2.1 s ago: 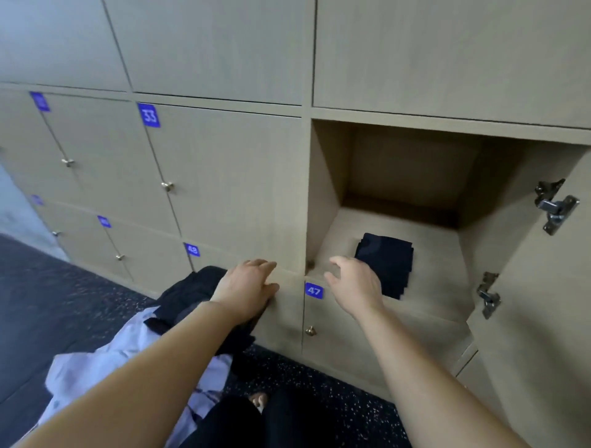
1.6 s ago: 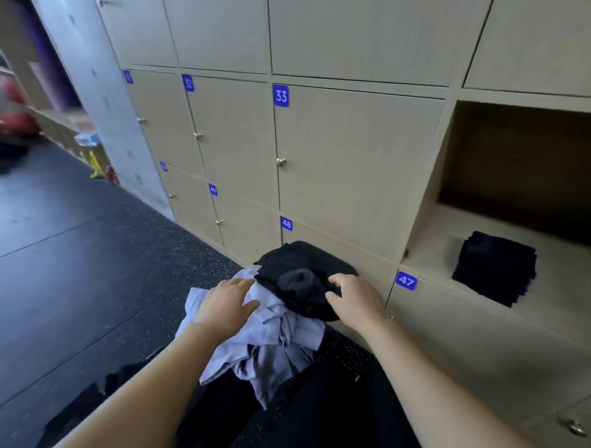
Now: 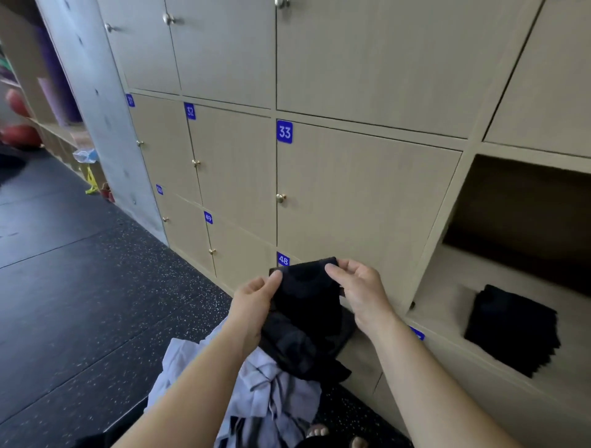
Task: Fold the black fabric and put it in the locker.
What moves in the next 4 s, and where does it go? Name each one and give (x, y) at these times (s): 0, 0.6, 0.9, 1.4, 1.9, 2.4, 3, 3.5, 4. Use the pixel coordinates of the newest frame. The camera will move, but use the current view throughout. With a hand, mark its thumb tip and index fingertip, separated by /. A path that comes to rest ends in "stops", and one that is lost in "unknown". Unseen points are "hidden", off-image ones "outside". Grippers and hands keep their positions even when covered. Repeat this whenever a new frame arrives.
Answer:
black fabric sleeve with grey patch: (307, 296) (361, 278) (375, 260) (403, 235) (415, 241) (415, 224) (426, 242) (509, 329) (536, 308)
left hand: (280, 273)/(285, 290) (330, 242)/(317, 223) (351, 232)/(354, 205) (362, 196)/(363, 192) (419, 177)/(399, 216) (387, 183)/(380, 198) (403, 209)/(394, 233) (478, 316)/(472, 329) (508, 294)/(511, 302)
right hand: (327, 267)/(322, 268) (398, 234)/(392, 250) (418, 217)/(407, 228) (439, 183)/(434, 203) (439, 184)/(445, 199) (433, 234)/(430, 221) (448, 252)/(440, 256) (534, 341)/(585, 372) (572, 322)/(564, 327)

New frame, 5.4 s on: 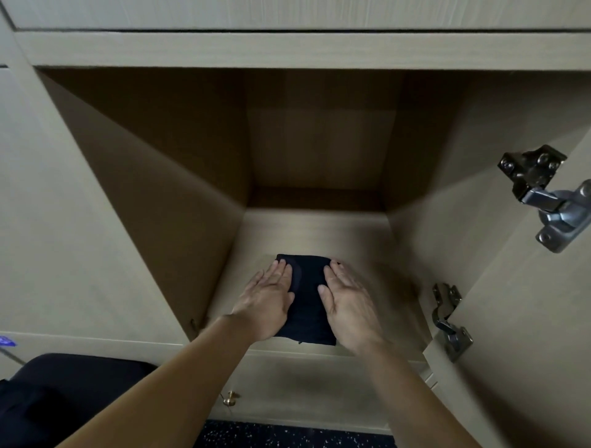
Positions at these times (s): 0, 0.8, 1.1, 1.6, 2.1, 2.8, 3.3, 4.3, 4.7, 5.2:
left hand: (290, 287)/(288, 256) (196, 350)/(184, 286) outside outside outside outside unknown
right hand: (322, 281)/(327, 259) (255, 315)/(272, 272) outside/(67, 416) outside outside outside unknown

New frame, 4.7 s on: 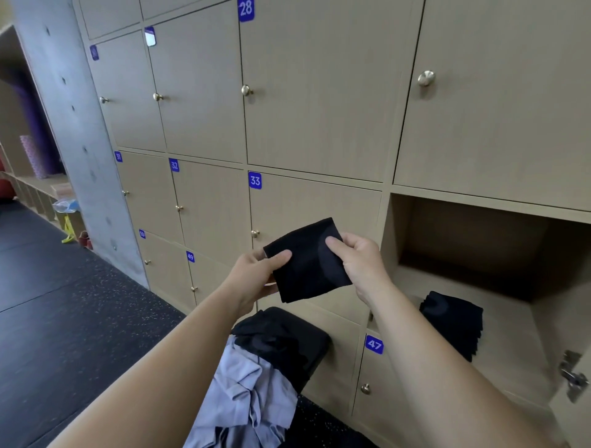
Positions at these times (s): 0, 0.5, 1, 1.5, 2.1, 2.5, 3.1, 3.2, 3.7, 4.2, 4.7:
black fabric sleeve with grey patch: (307, 260) (366, 276) (433, 330) (452, 303) (445, 323) (444, 326) (442, 331) (443, 328) (453, 321) stops
left hand: (290, 255)/(289, 254) (352, 272)/(342, 260) (417, 314)/(412, 304) (441, 287)/(443, 282) (434, 304)/(437, 298) (446, 303)/(446, 289) (439, 309)/(436, 294) (439, 305)/(436, 289) (379, 307)/(374, 281) (265, 369)/(261, 343) (246, 355)/(245, 337)
right hand: (328, 239)/(322, 245) (392, 265)/(392, 272) (461, 328)/(478, 326) (488, 302)/(486, 299) (479, 317)/(479, 312) (466, 309)/(470, 295) (463, 314)/(469, 306) (467, 310)/(470, 301) (413, 303)/(419, 289) (317, 349)/(322, 336) (291, 339)/(293, 330)

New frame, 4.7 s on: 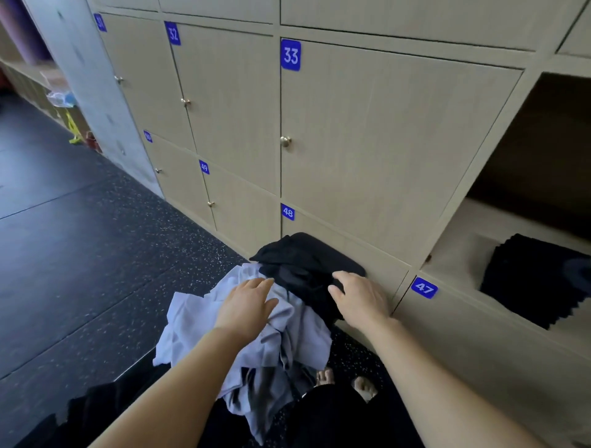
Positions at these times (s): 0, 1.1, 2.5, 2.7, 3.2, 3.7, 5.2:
black fabric sleeve with grey patch: (303, 275) (283, 250) (300, 217) (301, 191) (307, 151) (328, 174) (522, 288)
left hand: (276, 294)/(274, 272) (270, 269)/(266, 261) (259, 163)/(259, 192) (252, 149)/(263, 166) (290, 130)/(272, 84) (314, 162)/(271, 113) (509, 288)/(498, 289)
right hand: (333, 281)/(333, 269) (292, 240)/(298, 249) (347, 172)/(355, 186) (352, 146)/(353, 164) (366, 90)/(365, 103) (340, 189)/(340, 183) (577, 311)/outside

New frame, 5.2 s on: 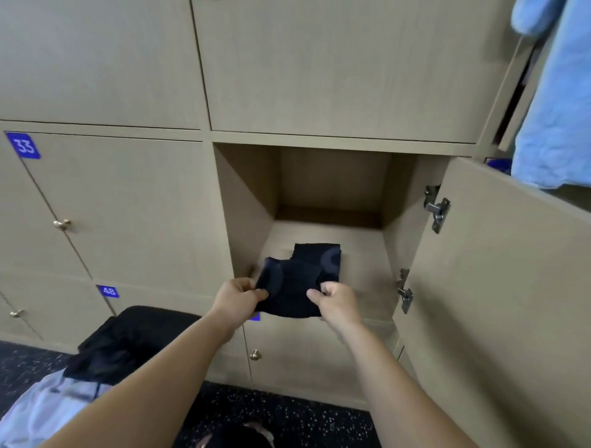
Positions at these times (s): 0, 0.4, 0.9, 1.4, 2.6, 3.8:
black fabric sleeve with grey patch: (289, 288) (316, 252) (315, 261) stops
left hand: (262, 296)/(260, 299) (293, 248)/(293, 251) (296, 254)/(298, 254) (303, 248)/(300, 234) (261, 266)/(258, 244) (72, 381)/(73, 362)
right hand: (304, 295)/(317, 302) (335, 251)/(340, 247) (332, 256)/(337, 253) (321, 247)/(326, 231) (295, 256)/(300, 246) (116, 347)/(125, 341)

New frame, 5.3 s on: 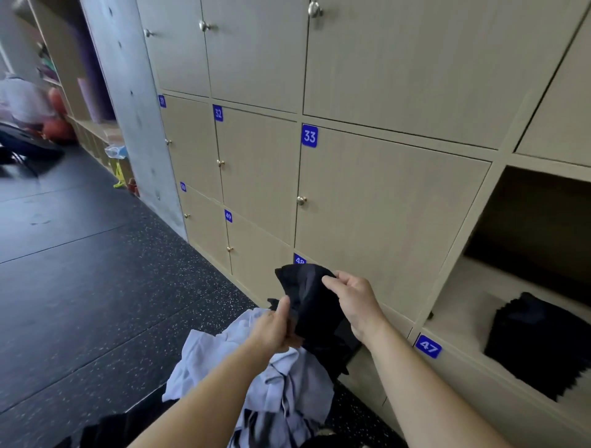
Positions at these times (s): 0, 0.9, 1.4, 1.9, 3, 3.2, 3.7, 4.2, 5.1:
black fabric sleeve with grey patch: (309, 300) (337, 300) (345, 290) (349, 280) (358, 251) (358, 257) (360, 271) (375, 267) (544, 350)
left hand: (288, 299)/(297, 332) (329, 277)/(326, 259) (324, 245)/(317, 232) (314, 248)/(322, 231) (348, 209)/(341, 230) (343, 199)/(346, 236) (350, 211)/(333, 229) (344, 210)/(338, 236) (514, 323)/(511, 336)
right hand: (321, 281)/(316, 289) (357, 273)/(347, 276) (376, 256)/(382, 256) (382, 255)/(375, 239) (379, 268)/(394, 247) (389, 265)/(399, 262) (399, 265)/(408, 269) (382, 269)/(378, 266) (571, 358)/outside

